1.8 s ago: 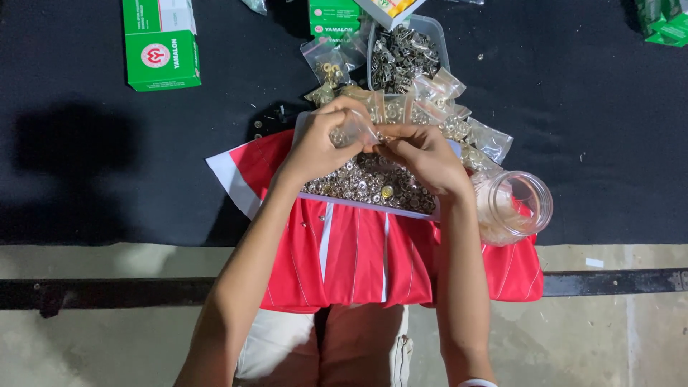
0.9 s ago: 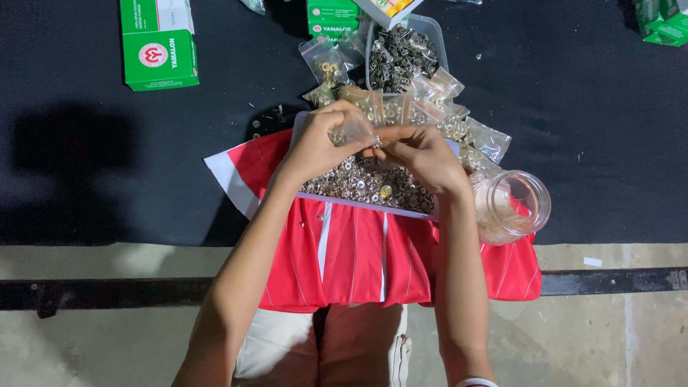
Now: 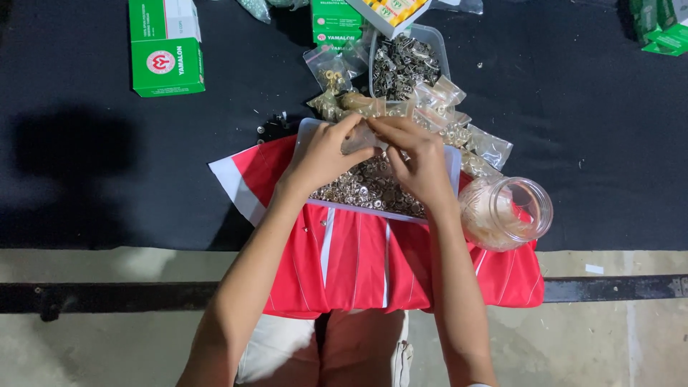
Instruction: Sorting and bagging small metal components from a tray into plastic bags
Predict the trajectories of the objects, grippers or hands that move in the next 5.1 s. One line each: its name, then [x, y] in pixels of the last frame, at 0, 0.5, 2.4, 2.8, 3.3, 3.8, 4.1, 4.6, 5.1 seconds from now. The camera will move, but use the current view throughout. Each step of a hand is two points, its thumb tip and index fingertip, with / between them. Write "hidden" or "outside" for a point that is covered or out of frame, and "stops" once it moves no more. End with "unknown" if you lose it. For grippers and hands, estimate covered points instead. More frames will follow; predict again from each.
small clear zip bag: [360, 138] [362, 139] [342, 154] [330, 169] [329, 176] [337, 176] [329, 167] [331, 173] [336, 176]
rectangular plastic tray of silver fasteners: [374, 175] [374, 175] [378, 184] [373, 179] [369, 191] stops
left hand: [375, 152]/[367, 126] [376, 152]/[373, 123] [359, 153]/[357, 145] [339, 169]/[336, 163] [337, 183]/[337, 181] [348, 178]/[333, 167] [346, 171]/[327, 160] [348, 172]/[327, 161] [352, 179]/[338, 182]

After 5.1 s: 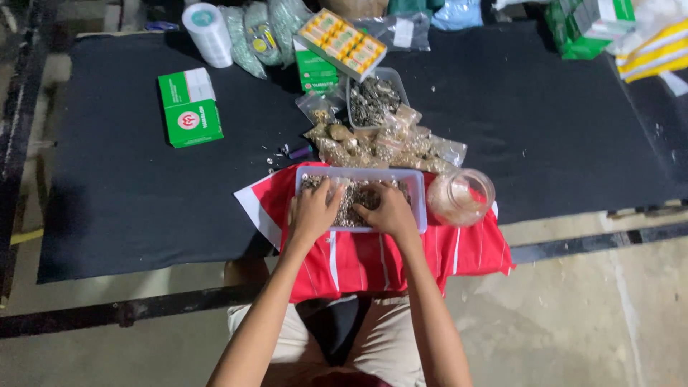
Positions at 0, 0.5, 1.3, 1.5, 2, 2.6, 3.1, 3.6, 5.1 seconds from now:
small clear zip bag: [333, 187] [337, 183] [334, 207] [331, 215] [320, 187] [326, 191] [325, 191] [331, 195] [323, 186]
rectangular plastic tray of silver fasteners: [360, 199] [359, 198] [361, 204] [361, 213] [361, 213] [360, 211] [359, 210] stops
left hand: [346, 187]/[335, 192] [345, 187]/[337, 185] [339, 217]/[331, 207] [340, 222]/[327, 210] [333, 188]/[322, 186] [337, 193]/[326, 185] [339, 195]/[329, 190] [337, 201]/[328, 194] [333, 188]/[318, 174]
right hand: [355, 207]/[361, 191] [356, 205]/[356, 198] [359, 237]/[366, 236] [351, 245]/[362, 239] [341, 216]/[343, 197] [343, 213]/[341, 196] [345, 203]/[343, 196] [362, 208]/[351, 201] [332, 213]/[324, 204]

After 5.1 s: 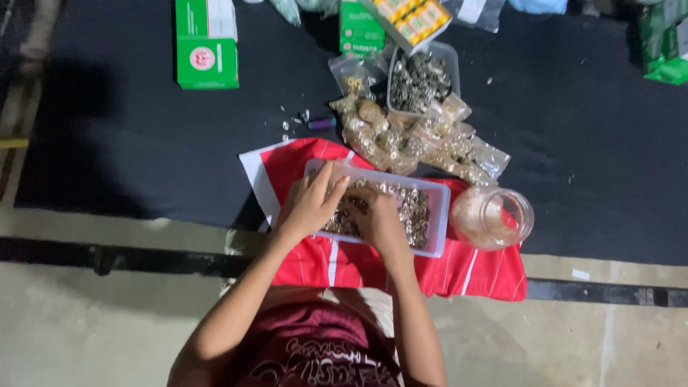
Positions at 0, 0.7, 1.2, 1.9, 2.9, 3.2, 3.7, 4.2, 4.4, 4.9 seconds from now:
small clear zip bag: [339, 174] [356, 191] [359, 199] [357, 205] [358, 195] [359, 197] [361, 201] [360, 203] [360, 201] [345, 191]
left hand: [349, 181]/[335, 157] [360, 201]/[356, 192] [364, 206]/[368, 191] [366, 215]/[368, 193] [361, 204]/[364, 186] [362, 205]/[364, 188] [364, 209]/[367, 191] [362, 211]/[365, 193] [362, 209]/[365, 193] [354, 194]/[359, 175]
right hand: [342, 207]/[336, 195] [391, 195]/[389, 182] [380, 200]/[381, 187] [377, 209]/[377, 194] [392, 194]/[385, 182] [392, 195]/[387, 180] [389, 198]/[384, 186] [376, 203]/[372, 192] [376, 205]/[372, 190] [393, 199]/[391, 191]

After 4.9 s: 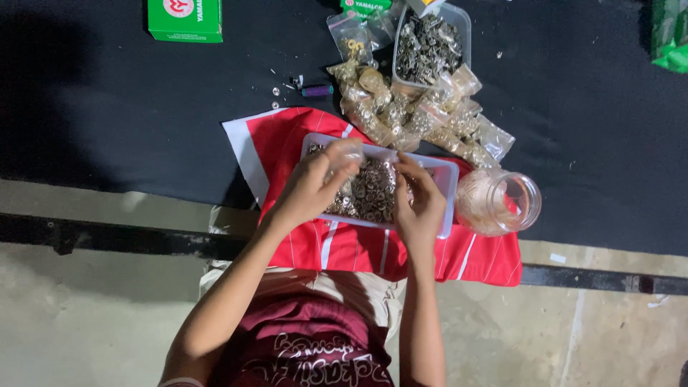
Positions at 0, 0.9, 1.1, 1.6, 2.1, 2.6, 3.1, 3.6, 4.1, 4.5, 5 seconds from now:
small clear zip bag: [346, 166] [348, 164] [351, 164] [349, 165] [330, 147] [331, 148] [340, 153] [346, 165] [356, 179] [355, 174] [357, 180]
left hand: [356, 169]/[363, 148] [362, 178]/[353, 140] [363, 178]/[356, 143] [360, 176]/[356, 145] [340, 152]/[338, 134] [342, 153]/[339, 136] [349, 158]/[348, 137] [361, 176]/[352, 147] [364, 189]/[362, 172] [362, 186]/[361, 167] [363, 192]/[368, 171]
right hand: [398, 177]/[396, 168] [367, 178]/[372, 165] [373, 176]/[378, 161] [376, 176]/[377, 161] [376, 181]/[367, 172] [351, 199]/[350, 181] [349, 199]/[346, 186] [378, 175]/[383, 166] [383, 172]/[386, 167] [385, 169]/[391, 163] [380, 173]/[389, 168]

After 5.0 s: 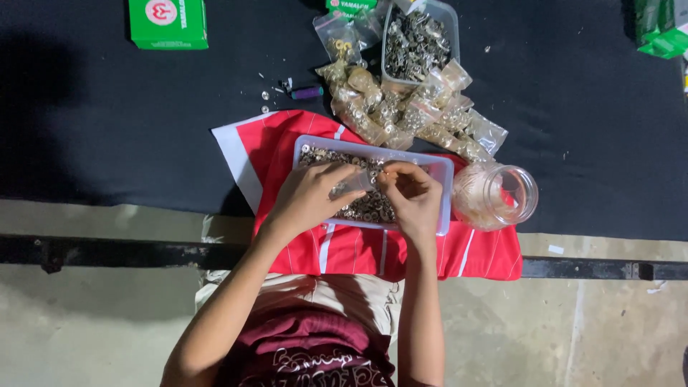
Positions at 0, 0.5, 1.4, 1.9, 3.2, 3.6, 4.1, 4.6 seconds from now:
small clear zip bag: [353, 183] [352, 183] [347, 179] [309, 148] [354, 171] [354, 173] [330, 154] [300, 152]
left hand: [359, 194]/[363, 173] [360, 195]/[363, 173] [352, 189]/[352, 171] [307, 153]/[317, 151] [359, 181]/[354, 159] [360, 183]/[352, 166] [340, 165]/[342, 146] [292, 151]/[319, 142]
right hand: [375, 175]/[384, 168] [374, 176]/[384, 170] [370, 177]/[374, 167] [318, 206]/[344, 162] [380, 186]/[374, 165] [385, 196]/[377, 164] [377, 189]/[371, 173] [324, 196]/[324, 171]

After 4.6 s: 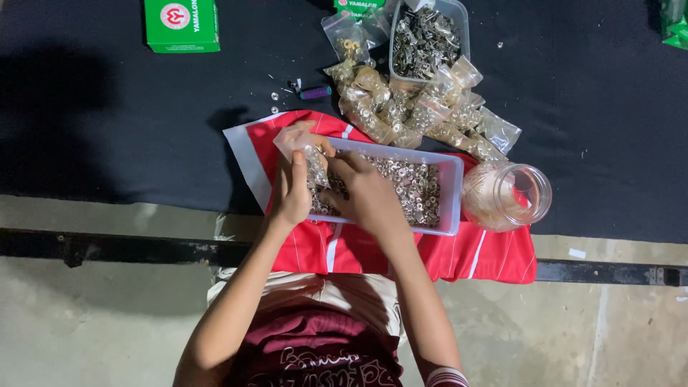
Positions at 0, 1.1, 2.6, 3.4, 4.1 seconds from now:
small clear zip bag: [304, 153] [327, 156] [357, 181] stops
left hand: [295, 152]/[323, 143] [336, 159]/[343, 141] [367, 189]/[369, 169] stops
right hand: [329, 197]/[329, 172] [389, 184]/[376, 175] [392, 175]/[396, 170] [375, 178]/[380, 169] [389, 176]/[394, 169]

